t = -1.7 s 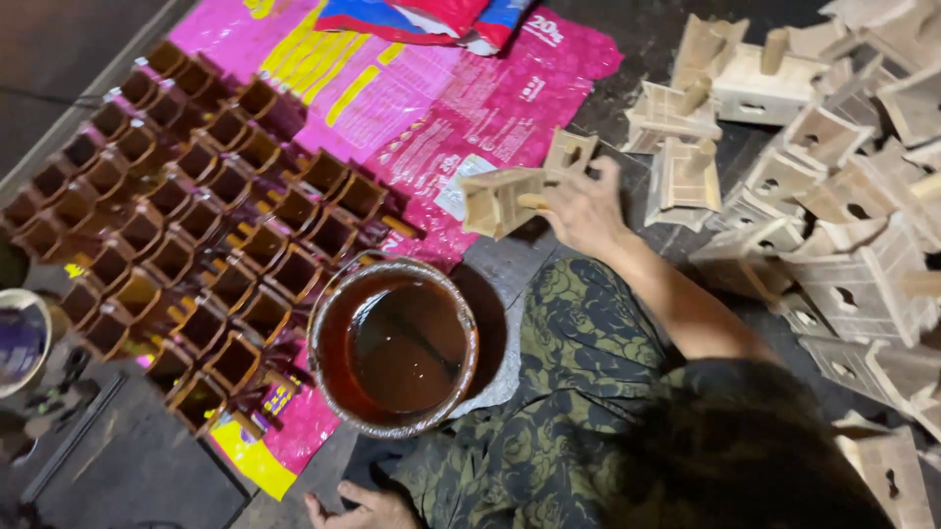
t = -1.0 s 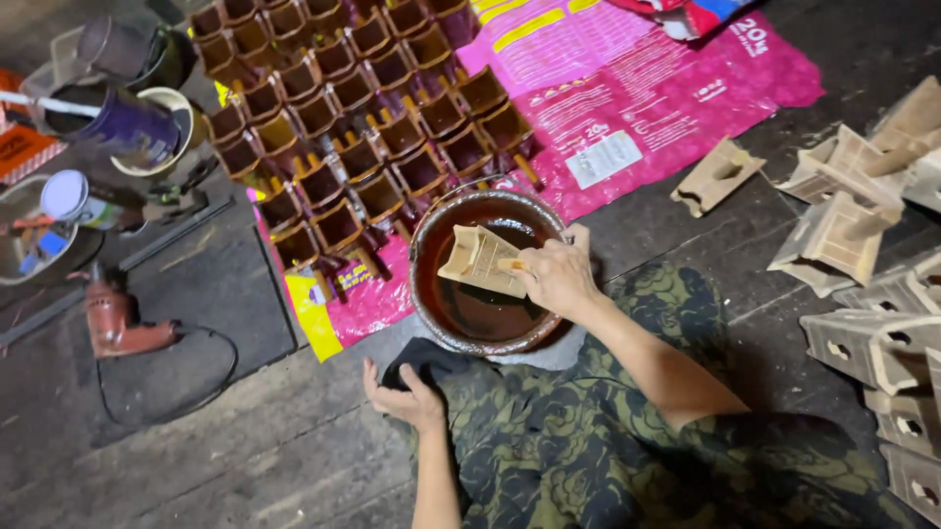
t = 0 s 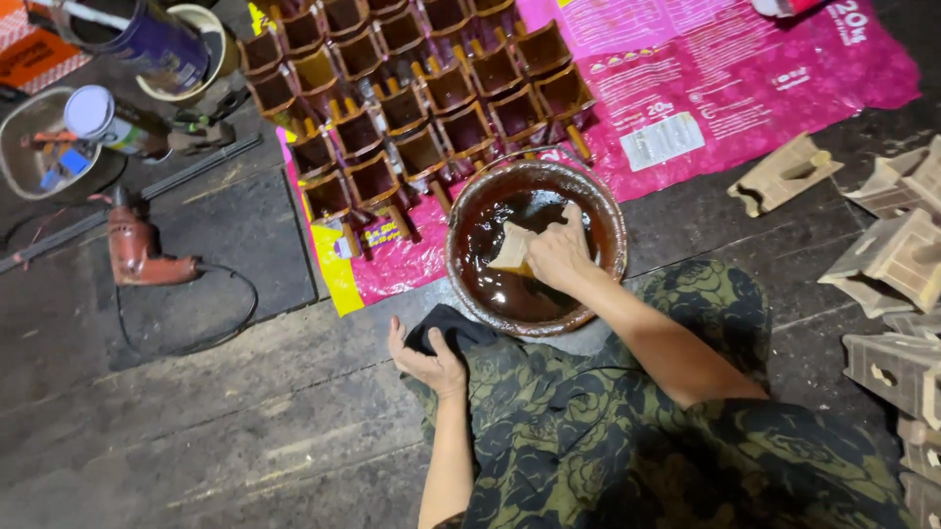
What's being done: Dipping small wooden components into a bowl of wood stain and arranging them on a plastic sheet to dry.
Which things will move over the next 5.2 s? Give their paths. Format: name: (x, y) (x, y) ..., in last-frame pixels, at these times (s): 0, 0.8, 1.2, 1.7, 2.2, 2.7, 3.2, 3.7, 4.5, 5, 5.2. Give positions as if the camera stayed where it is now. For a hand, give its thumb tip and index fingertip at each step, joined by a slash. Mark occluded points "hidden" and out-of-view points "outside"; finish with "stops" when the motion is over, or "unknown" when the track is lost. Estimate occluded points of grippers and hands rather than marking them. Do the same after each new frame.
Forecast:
small wooden box with peg: (516, 248) (524, 240) (526, 234) (528, 227) (534, 241) (547, 241) (552, 208) (583, 174) (571, 233) (566, 244) (577, 226)
left hand: (434, 324)/(403, 322) (474, 279)/(443, 276) (496, 245)/(474, 253) (518, 243)/(471, 244) (532, 255)/(492, 252) (542, 258)/(496, 250) (545, 241)/(491, 233) (581, 248)/(519, 229) (563, 285)/(518, 267) (557, 271)/(514, 258) (570, 278)/(524, 261)
right hand: (523, 255)/(534, 248) (557, 256)/(567, 245) (566, 270)/(578, 258) (575, 275)/(589, 249) (617, 256)/(627, 240) (595, 237)/(601, 213) (585, 191)/(598, 155) (655, 184)/(665, 134) (612, 236)/(644, 220) (591, 231)/(617, 219) (618, 236)/(650, 218)

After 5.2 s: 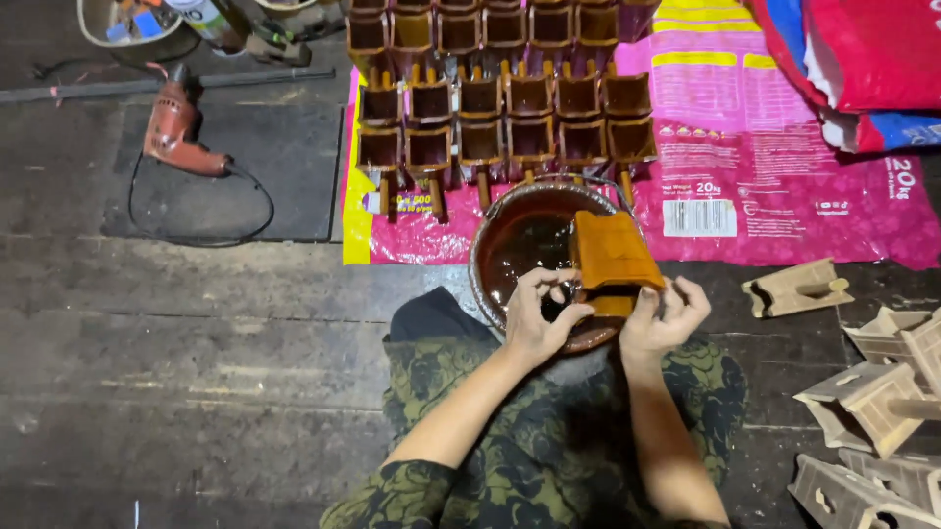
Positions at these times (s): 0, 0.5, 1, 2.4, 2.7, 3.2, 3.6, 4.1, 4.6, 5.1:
small wooden box with peg: (615, 262) (601, 273) (623, 254) (597, 259) (599, 277) (590, 285) (589, 278) (593, 279) (589, 270) (598, 279)
left hand: (592, 305)/(556, 274) (586, 294)/(552, 265) (604, 298)/(571, 262) (591, 286)/(564, 248) (594, 294)/(589, 247) (597, 293)/(591, 240) (545, 255)/(505, 230) (578, 295)/(539, 265) (571, 296)/(533, 260) (577, 296)/(541, 262)
right hand: (647, 285)/(681, 280) (630, 272)/(659, 269) (653, 278)/(676, 269) (626, 283)/(671, 250) (608, 292)/(611, 222) (598, 289)/(592, 226) (608, 271)/(646, 232) (608, 274)/(658, 257) (614, 280)/(644, 260) (624, 286)/(657, 270)

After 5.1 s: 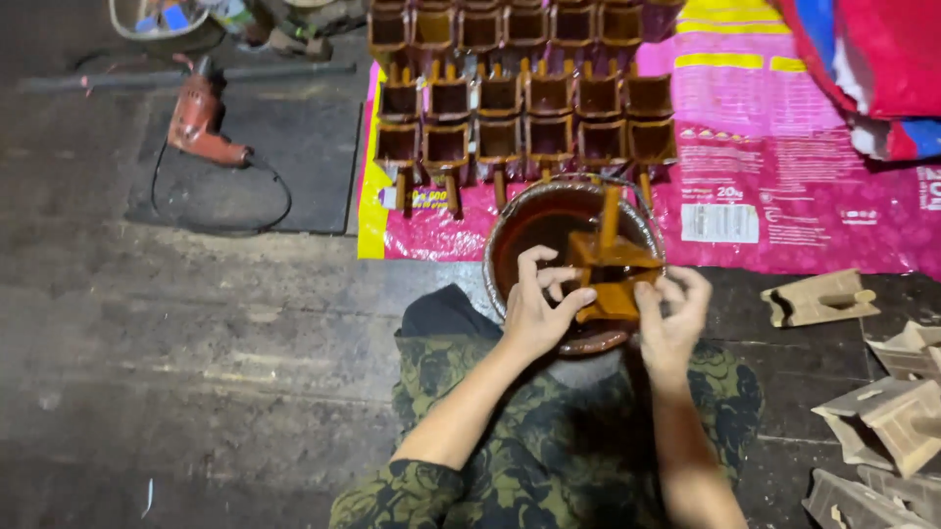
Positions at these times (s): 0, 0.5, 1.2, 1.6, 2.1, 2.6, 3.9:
small wooden box with peg: (613, 275) (601, 284) (512, 230) (423, 223) (423, 219) stops
left hand: (591, 291)/(555, 255) (579, 291)/(544, 256) (481, 233)/(444, 211) (401, 225)/(374, 212) (405, 222)/(386, 208) stops
right hand: (639, 283)/(674, 267) (630, 280)/(655, 269) (562, 230)/(592, 198) (596, 232)/(622, 207) (605, 240)/(630, 218) (609, 246)/(630, 225) (593, 251)/(610, 230)

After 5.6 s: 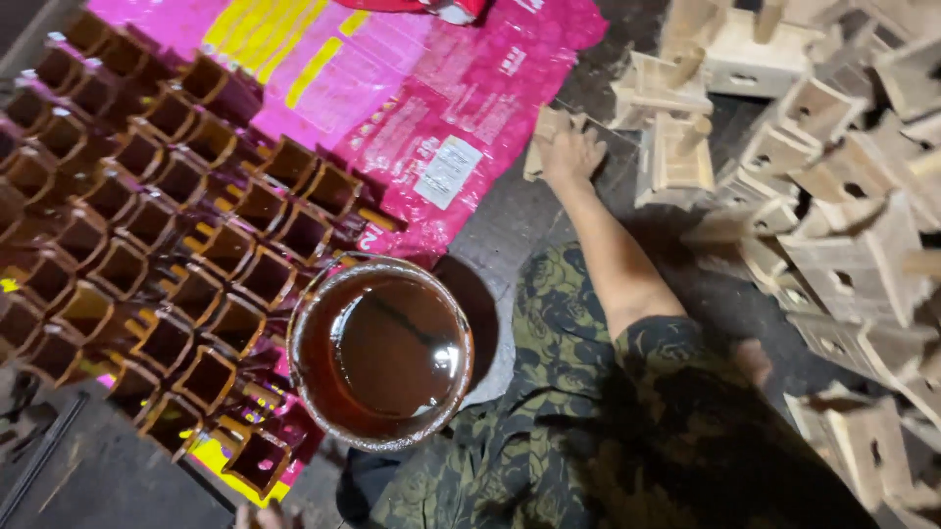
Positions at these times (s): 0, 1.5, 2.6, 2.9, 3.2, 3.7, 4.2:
small wooden box with peg: (553, 141) (360, 416) (385, 387) (390, 383) (369, 387) (357, 387) (356, 388)
left hand: (271, 496)/(254, 491) (387, 447)/(362, 454) (357, 508)/(341, 501) (357, 500)/(334, 500) (371, 425)/(343, 426) (355, 381)/(350, 387) (351, 388)/(353, 389)
right hand: (536, 137)/(563, 117) (404, 393)/(400, 378) (411, 366)/(407, 364) (421, 362)/(410, 352) (419, 370)/(416, 355) (413, 408)/(418, 388) (424, 390)/(429, 385)

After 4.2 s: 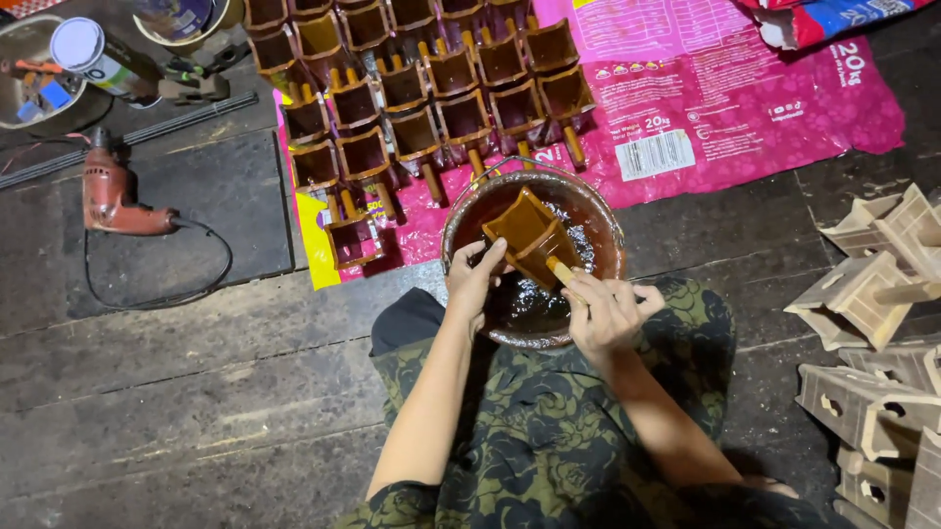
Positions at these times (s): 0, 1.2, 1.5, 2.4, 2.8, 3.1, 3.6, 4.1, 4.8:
small wooden box with peg: (531, 237) (537, 255) (544, 250) (551, 230) (572, 208) (548, 258) (562, 256) (550, 256) (544, 245)
left hand: (504, 238)/(484, 246) (529, 268)/(492, 255) (530, 268)/(489, 255) (534, 262)/(489, 252) (544, 267)/(483, 253) (532, 282)/(496, 266) (538, 298)/(501, 280) (531, 285)/(501, 268) (526, 285)/(496, 267)
right hand: (568, 283)/(572, 284) (589, 278)/(598, 263) (584, 253)/(611, 223) (587, 231)/(601, 204) (611, 237)/(652, 200) (574, 255)/(595, 234) (595, 274)/(623, 263) (576, 261)/(600, 250) (572, 262)/(599, 248)

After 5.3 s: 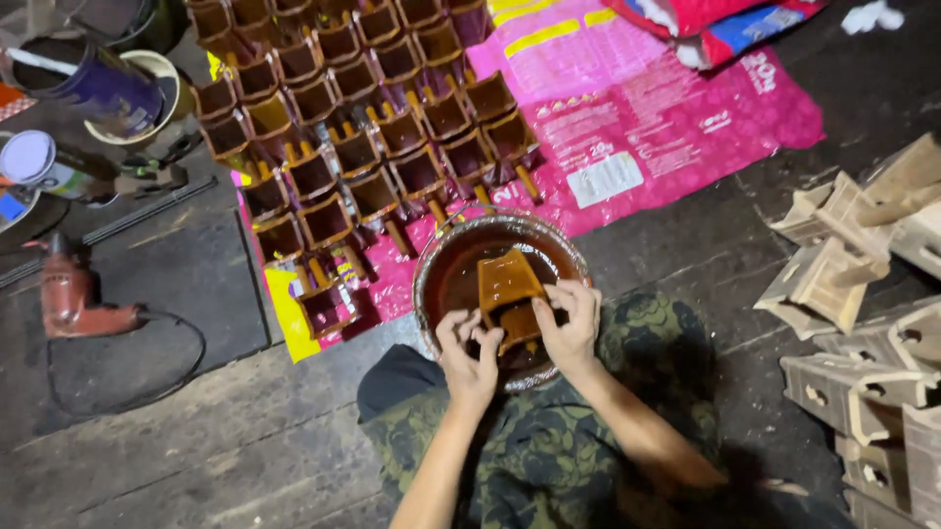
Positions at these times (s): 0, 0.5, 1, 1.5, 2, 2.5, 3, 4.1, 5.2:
small wooden box with peg: (510, 295) (525, 292) (518, 304) (520, 293) (511, 278) (525, 278) (535, 310) (534, 310) (437, 278)
left hand: (496, 329)/(465, 316) (513, 311)/(469, 290) (520, 318)/(491, 272) (459, 292)/(406, 272) (517, 317)/(460, 291) (505, 317)/(438, 292) (520, 346)/(468, 317) (513, 334)/(473, 313) (347, 392)/(298, 396)
right hand: (536, 300)/(557, 286) (551, 303)/(575, 267) (530, 298)/(496, 254) (531, 278)/(532, 241) (535, 272)/(575, 239) (553, 281)/(583, 235) (567, 317)/(575, 295) (548, 303)/(569, 288) (458, 249)/(473, 227)

